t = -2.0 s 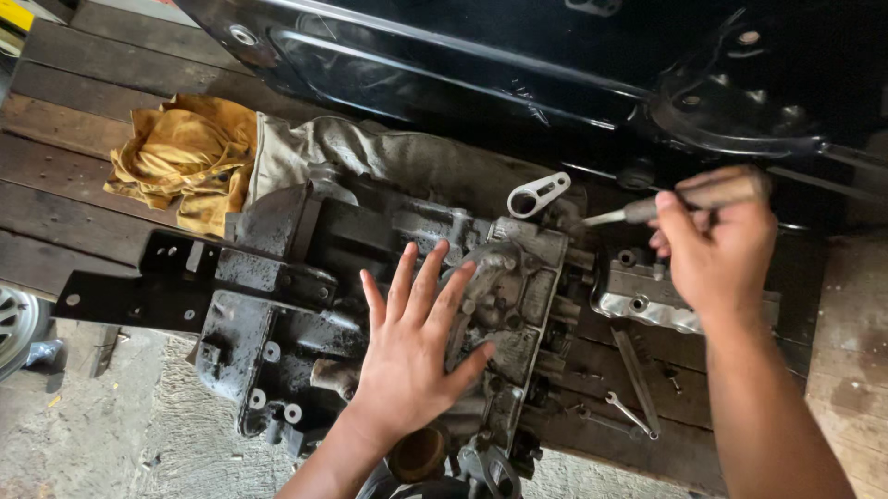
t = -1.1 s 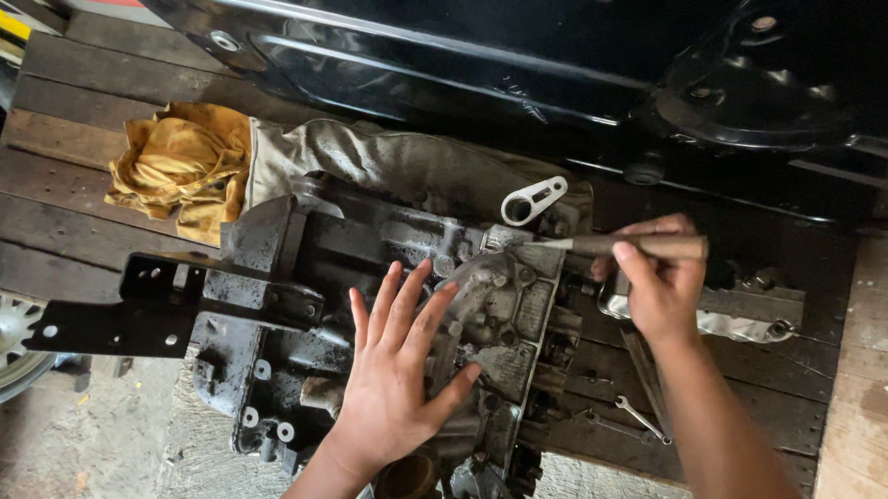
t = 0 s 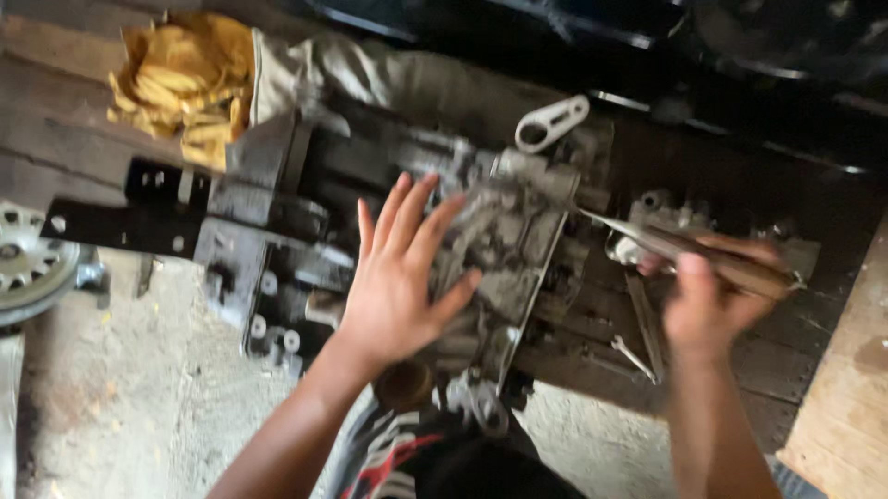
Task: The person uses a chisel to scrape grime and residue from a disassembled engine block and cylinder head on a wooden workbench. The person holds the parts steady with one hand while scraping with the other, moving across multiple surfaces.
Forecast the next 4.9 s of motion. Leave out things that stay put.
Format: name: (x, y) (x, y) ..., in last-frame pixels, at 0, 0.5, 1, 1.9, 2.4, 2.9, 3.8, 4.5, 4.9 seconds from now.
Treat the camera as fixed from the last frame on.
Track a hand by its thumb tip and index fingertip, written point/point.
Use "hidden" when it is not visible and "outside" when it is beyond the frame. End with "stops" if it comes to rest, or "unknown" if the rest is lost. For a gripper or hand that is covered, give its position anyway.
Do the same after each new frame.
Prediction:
wooden-handled chisel: (680, 249) (620, 315) (634, 373) (599, 366) (542, 385) (593, 372) (592, 394) (577, 384) (582, 347)
grimy engine block with cylinder head: (388, 252) (383, 297) (366, 317) (325, 290) (319, 295) (323, 288) (331, 290) (336, 289) (338, 287)
left hand: (474, 278)/(454, 195) (469, 342)/(443, 256) (448, 320)/(429, 257) (439, 332)/(425, 267) (436, 334)/(424, 272) (438, 334)/(426, 270) (439, 336)/(423, 269) stops
right hand: (686, 255)/(705, 248) (616, 317)/(632, 313) (627, 375)/(631, 376) (590, 375)/(615, 383) (520, 364)/(536, 372) (589, 366)/(606, 373) (593, 392)/(608, 394) (565, 373)/(578, 381) (586, 340)/(595, 347)

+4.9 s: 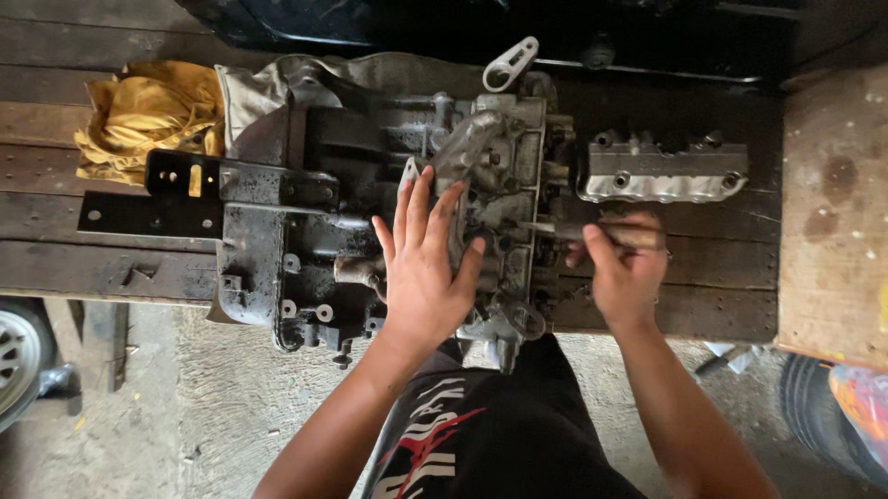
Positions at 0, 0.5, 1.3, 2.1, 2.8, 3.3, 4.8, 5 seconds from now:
wooden-handled chisel: (591, 231) (612, 217) (563, 224) (624, 216) (546, 246) (572, 247) (579, 257) (603, 245)
grimy engine block with cylinder head: (384, 215) (429, 200) (438, 199) (422, 201) (415, 201) (414, 198) (380, 214) (382, 218)
left hand: (480, 245)/(457, 183) (484, 245)/(449, 181) (475, 230)/(445, 183) (477, 228)/(441, 183) (471, 228)/(438, 185) (473, 230)/(438, 184) (468, 236)/(430, 186) (467, 236)/(431, 186)
right hand: (593, 225)/(602, 228) (604, 217)/(615, 213) (548, 233)/(550, 221) (614, 219)/(615, 208) (539, 261)/(541, 244) (573, 264)/(576, 251) (569, 265)/(576, 252) (595, 252)/(602, 240)

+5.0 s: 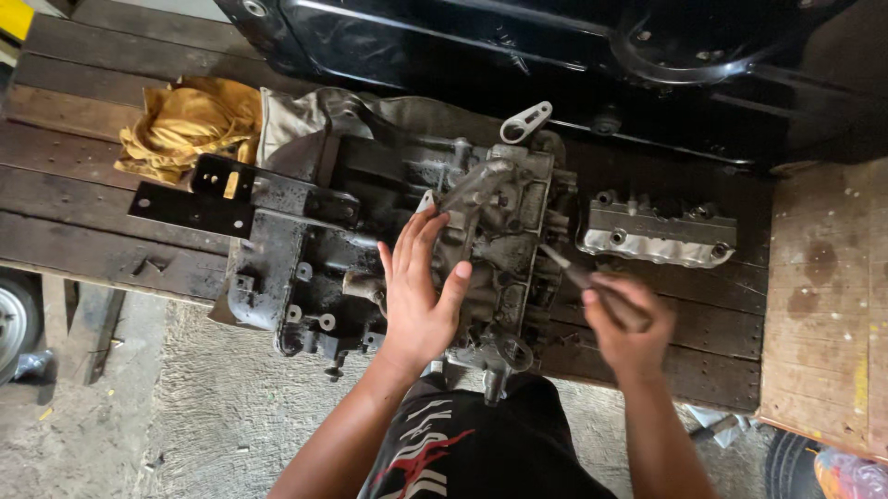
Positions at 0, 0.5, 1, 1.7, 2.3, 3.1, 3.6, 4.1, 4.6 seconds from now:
wooden-handled chisel: (594, 287) (598, 290) (596, 294) (561, 306) (598, 298) (609, 306) (582, 319) (567, 313) (592, 295)
right hand: (586, 293)/(593, 282) (591, 299)/(601, 290) (591, 300)/(604, 289) (544, 303)/(553, 294) (588, 305)/(599, 295) (600, 311)/(612, 301) (572, 325)/(580, 320) (555, 315)/(568, 310) (592, 291)/(595, 292)

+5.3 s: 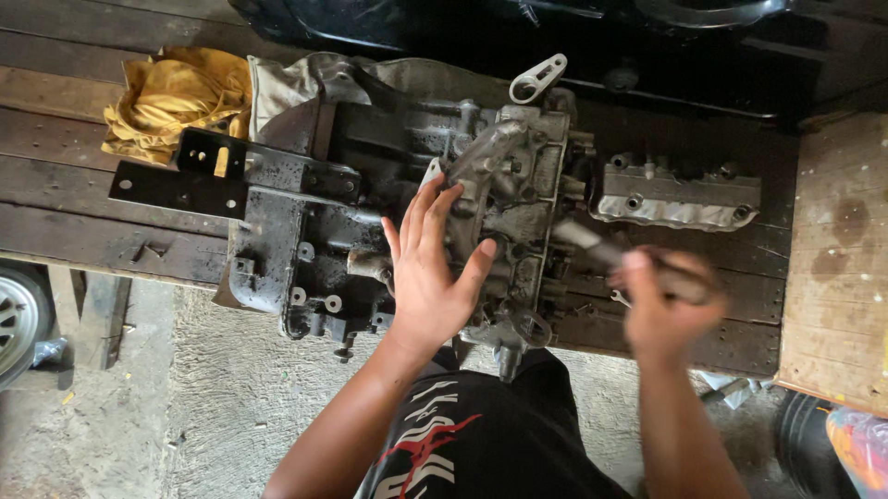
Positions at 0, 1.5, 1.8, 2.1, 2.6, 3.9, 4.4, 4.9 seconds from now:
wooden-handled chisel: (631, 263) (623, 237) (605, 244) (618, 256) (592, 267) (648, 270) (669, 253) (669, 244)
grimy engine block with cylinder head: (397, 215) (425, 191) (420, 194) (413, 198) (399, 206) (405, 214) (435, 208) (461, 190)
left hand: (490, 246)/(455, 187) (493, 240)/(459, 182) (491, 240)/(457, 182) (489, 240)/(453, 182) (489, 244)/(452, 183) (491, 247)/(456, 187) (502, 253)/(481, 196) (538, 259)/(534, 213)
right hand: (641, 251)/(640, 259) (623, 219)/(629, 236) (601, 234)/(611, 242) (615, 249)/(630, 255) (588, 270)/(600, 266) (661, 265)/(671, 267) (666, 243)/(672, 247) (666, 241)/(675, 243)

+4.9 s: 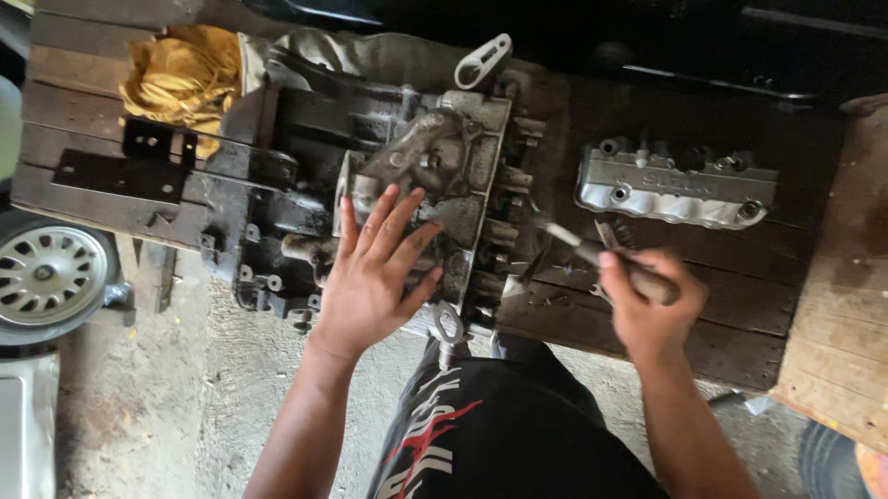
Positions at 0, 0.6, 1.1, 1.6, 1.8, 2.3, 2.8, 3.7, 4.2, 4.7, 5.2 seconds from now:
wooden-handled chisel: (608, 261) (571, 201) (601, 202) (640, 195) (611, 145) (602, 138) (582, 118) (545, 232) (511, 331) (510, 333) (518, 337)
grimy engine block with cylinder head: (354, 194) (344, 189) (354, 175) (357, 181) (353, 184) (344, 188) (330, 190) (303, 201) (294, 199) (281, 200) (293, 207)
left hand: (439, 269)/(435, 221) (433, 261)/(428, 214) (437, 258)/(430, 215) (437, 259)/(431, 214) (435, 262)/(430, 215) (431, 263)/(425, 215) (425, 263)/(417, 218) (393, 239)/(363, 169) (396, 254)/(370, 187) (393, 261)/(348, 178) (392, 260)/(351, 183)
right hand: (604, 257)/(616, 260) (573, 197)/(582, 200) (599, 198)/(607, 199) (639, 190)/(650, 193) (617, 142)/(622, 147) (605, 128)/(618, 132) (571, 113)/(587, 112) (548, 222)/(560, 231) (513, 326)/(522, 325) (514, 338)/(522, 334) (519, 343)/(530, 345)

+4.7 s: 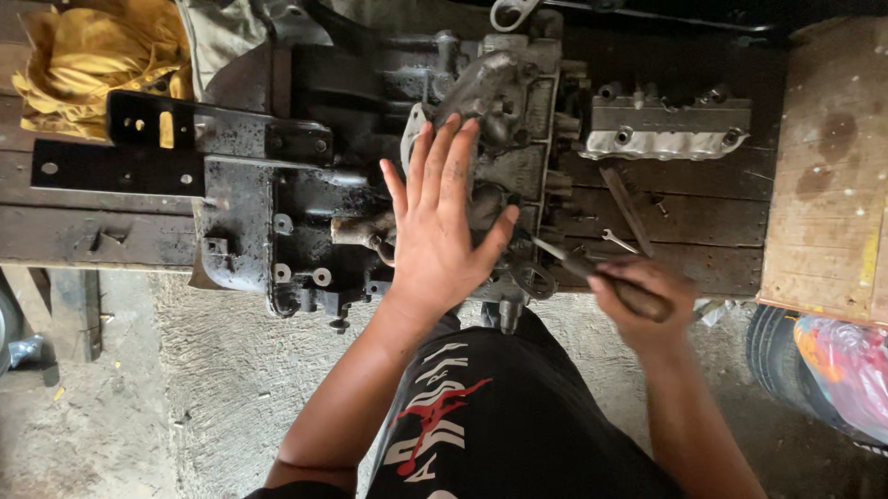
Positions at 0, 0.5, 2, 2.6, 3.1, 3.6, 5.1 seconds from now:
wooden-handled chisel: (601, 277) (627, 274) (591, 284) (594, 275) (602, 292) (627, 254) (603, 291)
grimy engine block with cylinder head: (377, 166) (396, 171) (423, 176) (420, 196) (417, 195) (414, 190) (407, 188)
left hand: (512, 214)/(466, 125) (511, 214)/(467, 130) (514, 207)/(479, 131) (506, 205)/(466, 133) (496, 192)/(453, 126) stops
right hand: (605, 281)/(615, 274) (628, 280)/(643, 278) (586, 302)/(594, 285) (589, 293)/(596, 277) (600, 303)/(605, 291) (631, 260)/(634, 250) (603, 307)/(601, 297)

